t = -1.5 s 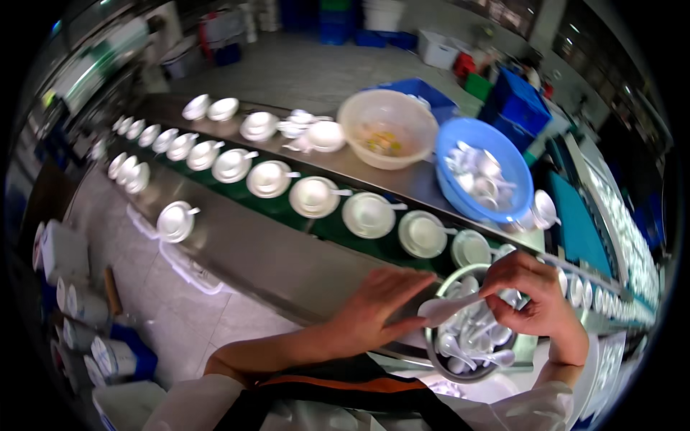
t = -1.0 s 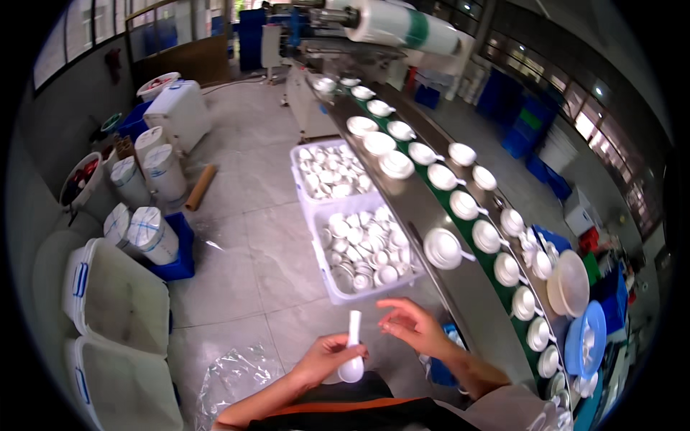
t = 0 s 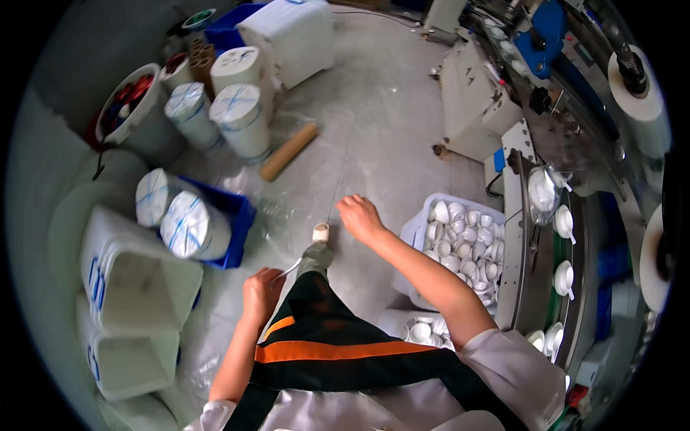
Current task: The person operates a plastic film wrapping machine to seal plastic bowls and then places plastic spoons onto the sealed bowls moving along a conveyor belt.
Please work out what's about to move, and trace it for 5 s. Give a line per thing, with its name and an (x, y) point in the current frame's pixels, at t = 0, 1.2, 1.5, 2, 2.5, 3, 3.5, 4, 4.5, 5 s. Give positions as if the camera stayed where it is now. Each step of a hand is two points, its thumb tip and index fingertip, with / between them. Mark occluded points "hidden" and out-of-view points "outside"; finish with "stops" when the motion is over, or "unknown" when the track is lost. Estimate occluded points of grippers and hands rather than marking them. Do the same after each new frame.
white plastic spoon: (289, 269) (445, 55) (458, 37) (471, 14) (476, 23) (474, 23) (469, 17) (479, 16) (473, 23) (475, 22)
left hand: (281, 279)/(281, 276) (428, 52)/(426, 54) (459, 39)/(459, 40) (477, 12)/(479, 15) (482, 20)/(482, 23) (480, 23)/(481, 26) (476, 18)/(476, 21) (485, 18)/(486, 20) (479, 22)/(479, 24) (480, 23)/(480, 25)
right hand: (346, 216)/(341, 211) (457, 47)/(459, 48) (560, 71)/(567, 69) (584, 101)/(589, 103) (586, 104)/(589, 106) (589, 110)/(592, 113) (595, 136)/(597, 129) (590, 108)/(593, 112) stops

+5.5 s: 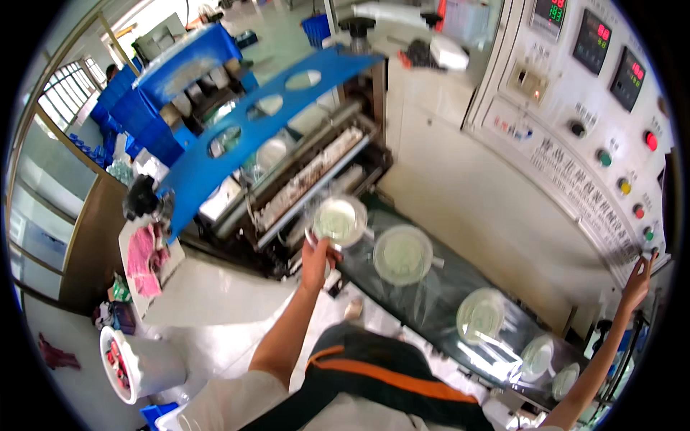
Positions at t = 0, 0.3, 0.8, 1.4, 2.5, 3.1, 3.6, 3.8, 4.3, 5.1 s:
white plastic spoon: (314, 242) (316, 240) (315, 239) (316, 240) (317, 240) (327, 243) (327, 243) (327, 242) (317, 240) (311, 225)
film-wrapped white bowl set: (340, 221) (344, 219) (344, 219) (343, 219) (344, 219) (354, 220) (356, 223) (353, 221) (346, 222) (334, 206)
left hand: (328, 239)/(328, 236) (331, 236)/(333, 233) (332, 236)/(333, 233) (330, 235)/(333, 231) (334, 236)/(334, 231) (343, 239)/(339, 234) (342, 240)/(338, 238) (342, 238)/(338, 235) (331, 239)/(333, 235) (320, 220)/(325, 221)
right hand: (642, 262)/(644, 261) (642, 266)/(644, 264) (642, 265)/(644, 264) (644, 266)/(645, 264) (632, 257)/(634, 250) (327, 195)/(337, 184) (326, 184)/(328, 179) (356, 183)/(355, 171) (414, 225)/(421, 229) (621, 246)/(631, 236)

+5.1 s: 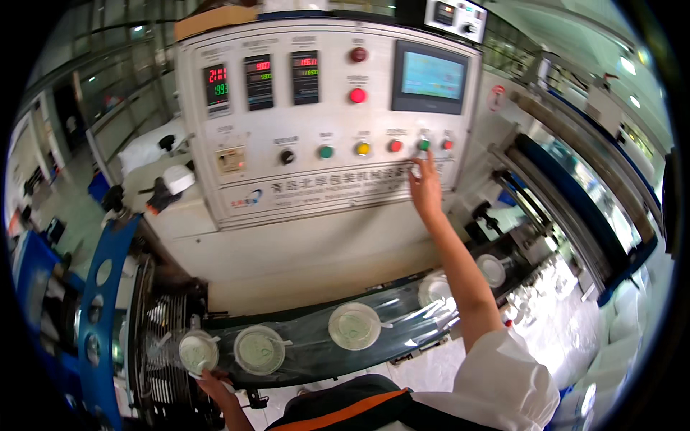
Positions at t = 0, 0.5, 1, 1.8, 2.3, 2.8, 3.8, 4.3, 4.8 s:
white plastic spoon: (198, 377) (210, 376) (213, 374) (231, 382) (230, 382) (228, 383) (187, 377) (212, 382) (180, 399)
film-wrapped white bowl set: (198, 351) (200, 353) (201, 350) (200, 351) (198, 352) (196, 357) (193, 353) (183, 357) (166, 352)
left hand: (199, 369)/(204, 367) (212, 366)/(214, 367) (212, 361)/(218, 360) (212, 364)/(223, 364) (209, 364)/(221, 365) (211, 369)/(219, 369) (190, 367)/(200, 373) (193, 368)/(196, 363) (183, 389)/(184, 387)
right hand: (413, 175)/(414, 160) (425, 157)/(426, 152) unknown

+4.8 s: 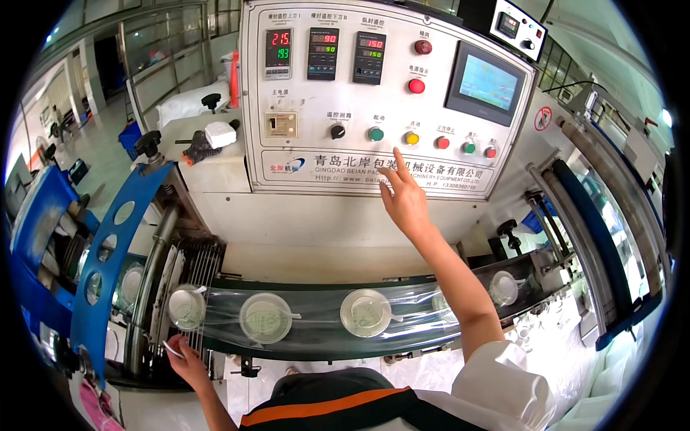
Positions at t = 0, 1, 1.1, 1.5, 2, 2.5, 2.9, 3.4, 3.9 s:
white plastic spoon: (174, 350) hidden hidden hidden hidden (95, 161) (245, 383) (250, 367) (268, 364)
left hand: (179, 342)/(180, 340) (105, 241)/(105, 239) (113, 259)/(115, 252) (121, 287)/(122, 284) (90, 234)/(90, 238) (104, 170)/(106, 176) (251, 387)/(246, 379) (263, 372)/(266, 372) (278, 367)/(280, 368)
right hand: (383, 189)/(382, 174) (428, 167)/(427, 162) (431, 169)/(430, 164) (440, 171)/(439, 167) (432, 168)/(432, 164) (415, 170)/(415, 167) (408, 181)/(410, 167) (463, 167)/(461, 158) (457, 165)/(457, 164)

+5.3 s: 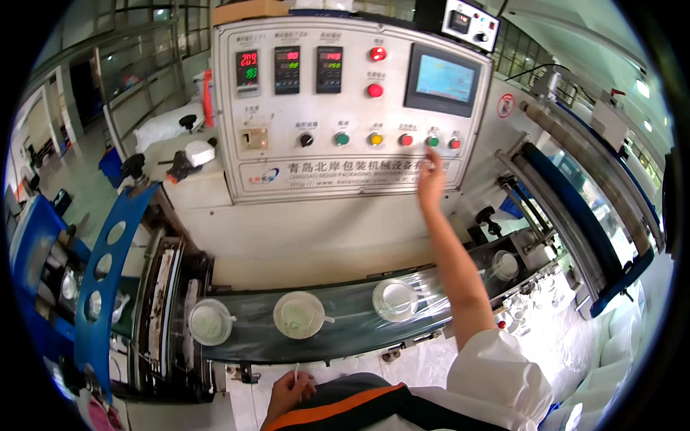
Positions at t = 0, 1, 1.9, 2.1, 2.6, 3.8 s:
white plastic spoon: (296, 374) (300, 383) (300, 366) (307, 364) (308, 367) (317, 367)
left hand: (306, 375)/(312, 378) (307, 383)/(314, 388) (307, 374)/(314, 380) (314, 372)/(319, 378) (315, 373)/(322, 379) (322, 375)/(328, 381)
right hand: (424, 163)/(432, 151) (447, 140)/(447, 140) (452, 138)/(450, 139) (449, 138)/(447, 138) (454, 143)/(450, 142) (426, 210)/(419, 209)

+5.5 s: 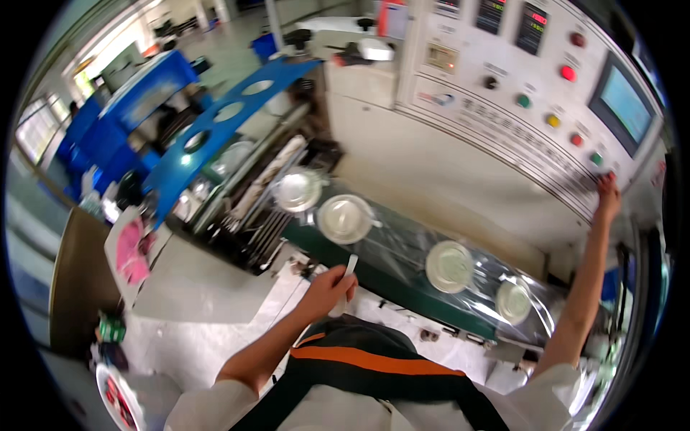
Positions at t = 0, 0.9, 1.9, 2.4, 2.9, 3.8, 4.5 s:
white plastic spoon: (348, 274) hidden (349, 187) (290, 245) (294, 229) stops
film-wrapped white bowl set: (298, 190) (303, 205) (300, 201) (301, 201) (306, 206) stops
left hand: (353, 279)/(351, 286) (328, 191)/(328, 180) (337, 196)/(340, 189) (293, 217)/(292, 227) (299, 218)/(302, 220) stops
right hand: (612, 178)/(608, 174) (616, 183)/(614, 182) (617, 181)/(613, 180) (620, 185)/(617, 181) stops

